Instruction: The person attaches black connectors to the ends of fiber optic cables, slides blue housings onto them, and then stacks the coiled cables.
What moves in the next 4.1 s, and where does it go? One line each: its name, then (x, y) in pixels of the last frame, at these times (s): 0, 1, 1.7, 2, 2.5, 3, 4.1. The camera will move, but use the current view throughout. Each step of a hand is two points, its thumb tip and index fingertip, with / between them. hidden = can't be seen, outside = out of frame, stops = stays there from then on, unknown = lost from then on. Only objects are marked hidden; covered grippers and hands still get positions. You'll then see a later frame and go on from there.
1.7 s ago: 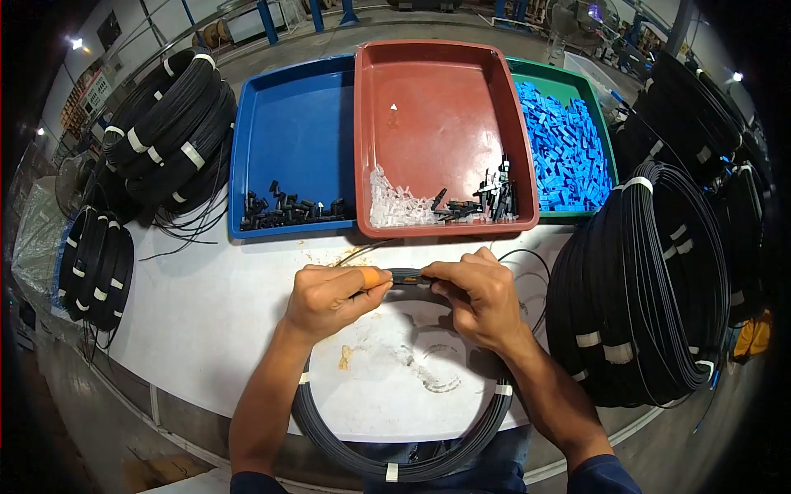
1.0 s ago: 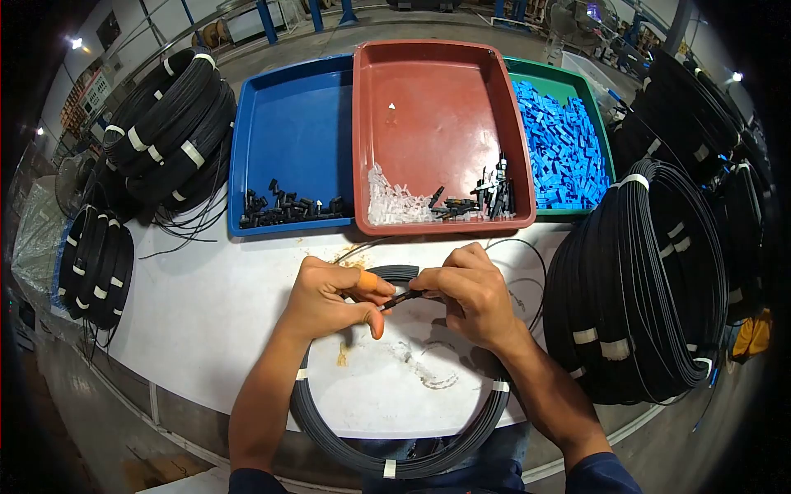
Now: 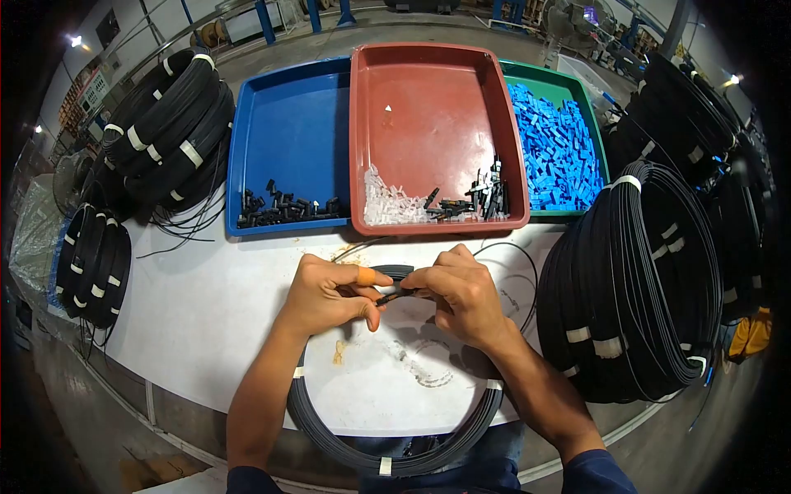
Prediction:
coiled black fiber cable: (395, 369) (419, 342) (448, 326) (421, 355) (400, 377) (387, 371) (390, 371)
blue connector housing: hidden hidden hidden hidden (365, 264) (361, 280) (365, 277)
black fiber connector: (391, 296) (380, 307) (390, 302) (393, 291) (388, 288) (383, 285) (394, 273)
left hand: (376, 304)/(385, 283) (453, 180)/(453, 163) (555, 163)/(558, 149) (558, 146)/(560, 128) (373, 271)/(355, 256) (367, 293)/(345, 280) (369, 287)/(360, 272)
right hand: (431, 298)/(410, 284) (411, 321)/(395, 290) (419, 307)/(403, 288) (422, 310)/(406, 289) (420, 305)/(392, 281) (426, 312)/(387, 285) (434, 273)/(423, 262)

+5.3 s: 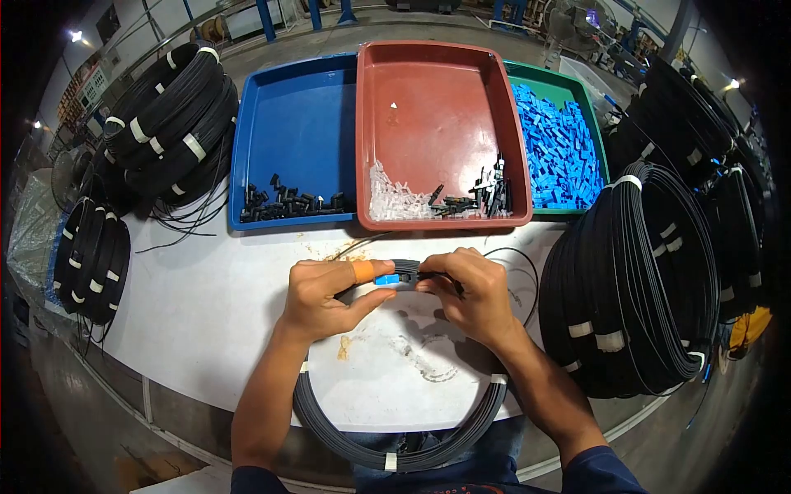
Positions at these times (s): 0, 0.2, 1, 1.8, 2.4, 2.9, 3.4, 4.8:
blue connector housing: (387, 279) (383, 281) (387, 297) hidden hidden hidden hidden hidden
black fiber connector: (407, 278) (404, 280) (408, 291) (407, 291) (410, 293) stops
left hand: (389, 290)/(386, 269) (389, 288)/(385, 260) (393, 302)/(394, 269) (398, 300)/(395, 288) (399, 300)/(398, 290) (403, 304)/(403, 293) (406, 298)/(404, 292) (404, 296)/(404, 296)
right hand: (423, 284)/(423, 271) (423, 284)/(425, 274) (437, 288)/(427, 283) (422, 293)/(421, 283) (430, 296)/(426, 290) (425, 297)/(426, 289) stops

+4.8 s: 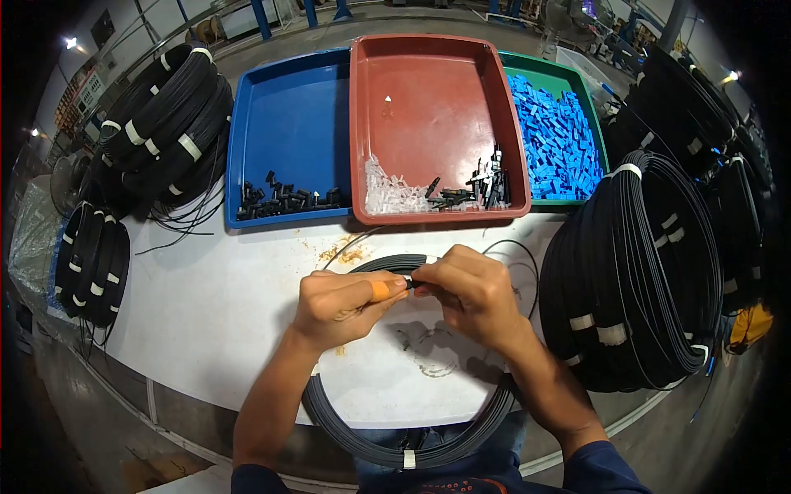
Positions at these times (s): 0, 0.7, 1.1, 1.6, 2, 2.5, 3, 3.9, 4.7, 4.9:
coiled black fiber cable: (409, 362) (414, 362) (415, 360) (411, 360) (416, 360) (413, 361) (419, 361) (418, 364) (376, 400) (301, 448)
blue connector housing: hidden (412, 298) (408, 292) (402, 284) (414, 294) (413, 293) (412, 291) hidden (352, 245) (432, 262)
black fiber connector: (410, 283) (418, 296) (412, 283) (409, 284) (419, 291) (412, 283) (416, 289) (415, 276) (372, 253) (401, 279)
left hand: (400, 290)/(400, 290) (402, 301)/(408, 302) (400, 296)/(399, 292) (397, 292)/(396, 287) (405, 298)/(405, 301) (399, 295)/(396, 294) (401, 299)/(399, 299) (398, 296)/(396, 280) outside/(295, 457) outside
right hand: (427, 287)/(423, 276) (428, 296)/(422, 283) (424, 291)/(421, 275) (422, 291)/(419, 276) (429, 296)/(421, 279) (429, 294)/(421, 276) (428, 293)/(420, 279) (427, 281)/(419, 267) (384, 305)/(393, 269) (372, 342)/(384, 279)

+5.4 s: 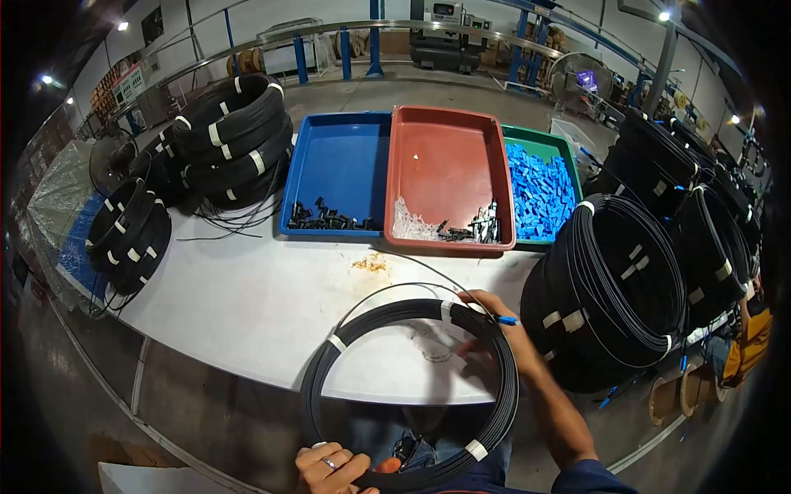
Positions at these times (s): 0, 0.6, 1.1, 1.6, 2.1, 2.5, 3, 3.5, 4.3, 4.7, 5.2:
coiled black fiber cable: (409, 393) (406, 377) (410, 376) (402, 368) (403, 365) (410, 355) (394, 330) (398, 334) (423, 356) (422, 348) (422, 348)
blue connector housing: (507, 321) hidden hidden (496, 335) (487, 307) (479, 286) (470, 263) (479, 269) (511, 288) (507, 280) (508, 281)
black fiber connector: (493, 317) hidden hidden (491, 321) hidden hidden hidden hidden hidden (501, 276) (502, 277)
left hand: (389, 462)/(384, 491) (398, 442)/(409, 466) (398, 434)/(412, 442) (397, 432)/(414, 436) (416, 442)/(435, 443) (354, 372)/(359, 360) (287, 213)/(293, 207) (303, 209)/(305, 203) (407, 257)/(409, 247) (408, 263)/(410, 254) (409, 264)/(412, 254)
right hand: (467, 342)/(469, 296) (523, 322)/(515, 300) (487, 276)/(497, 274) (503, 245)/(504, 244) (430, 256)/(436, 254) (413, 284)/(412, 280) (417, 286)/(411, 281) (419, 286)/(414, 280) (451, 258)/(454, 255) (447, 260)/(449, 259) (447, 262)/(449, 263)

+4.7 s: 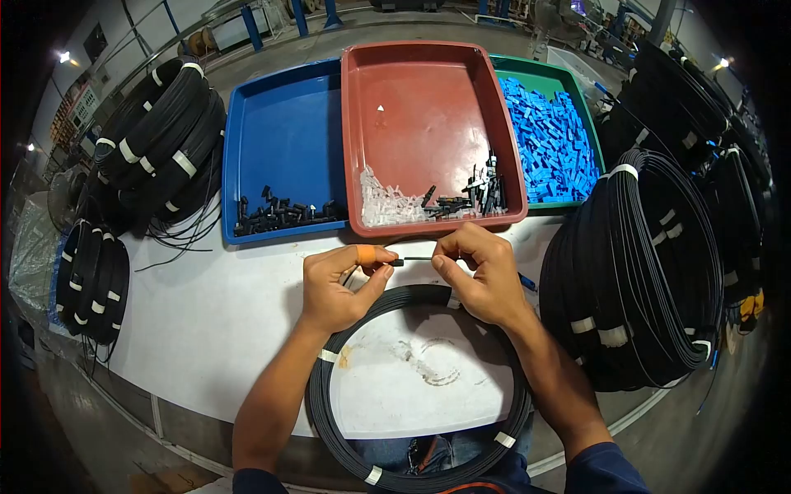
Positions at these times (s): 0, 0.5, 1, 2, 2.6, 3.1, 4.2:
coiled black fiber cable: (420, 388) (420, 387) (422, 388) (424, 389) (434, 380) (452, 343) (419, 395)
blue connector housing: (528, 283) (528, 284) (528, 284) (531, 281) (537, 274) (537, 265) (529, 282)
black fiber connector: (519, 277) (519, 277) (520, 276) (516, 271) (523, 263) (521, 257) (512, 272)
small black connector boot: (395, 262) (397, 264) (399, 266) (410, 285) hidden hidden hidden
black fiber connector: hidden hidden hidden hidden hidden (481, 181) (378, 250)
left hand: (386, 268)/(388, 255) (387, 271)/(390, 257) (387, 273)/(390, 260) (403, 292)/(400, 282) (419, 193)/(419, 181) (483, 190)/(482, 172) (377, 254)/(375, 226)
right hand: (440, 260)/(443, 256) (441, 264)/(444, 261) (439, 266)/(440, 263) (422, 294)/(417, 279) (420, 295)/(417, 287) (422, 295)/(422, 289) (422, 282)/(420, 275)

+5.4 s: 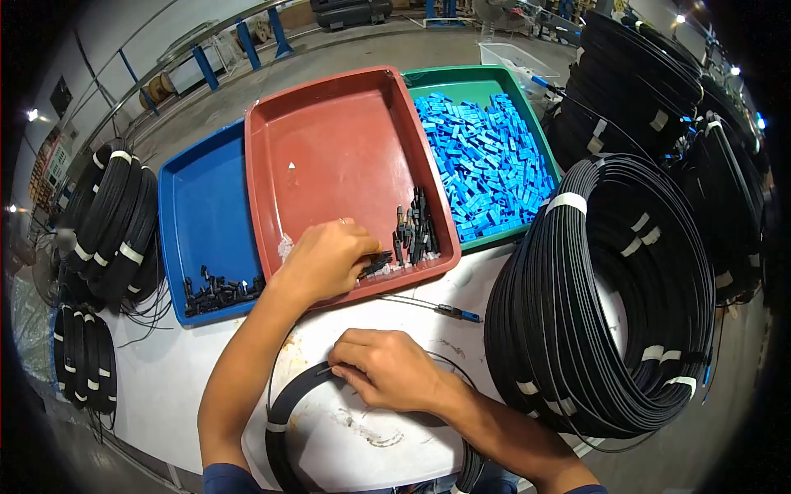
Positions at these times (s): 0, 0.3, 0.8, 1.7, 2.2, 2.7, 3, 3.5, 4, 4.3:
coiled black fiber cable: (376, 435) (370, 430) (367, 435) (353, 462) (349, 461) stops
blue connector housing: (471, 317) (468, 316) (465, 320) (444, 345) (437, 346) stops
black fiber connector: (450, 311) (447, 310) (445, 314) (425, 337) (421, 340) (425, 339) (424, 339) (420, 337) stops
black fiber connector: hidden (385, 255) (357, 221) (304, 346) (302, 357) (307, 363) stops
left hand: (370, 261)/(373, 247) (375, 257)/(383, 246) (358, 227)/(364, 219) (307, 355)/(292, 329) (311, 363)/(299, 346) (317, 371)/(310, 353) (319, 375)/(310, 360) (319, 376)/(311, 366) (318, 374)/(309, 361) (322, 374)/(304, 350)
right hand: (341, 371)/(339, 363) (341, 372)/(341, 365) (340, 374)/(340, 367) (342, 355)/(335, 345) (340, 359)/(326, 350) (334, 367)/(330, 359) (334, 370)/(330, 363) (334, 377)/(330, 366) (343, 373)/(327, 364) (337, 378)/(321, 373)

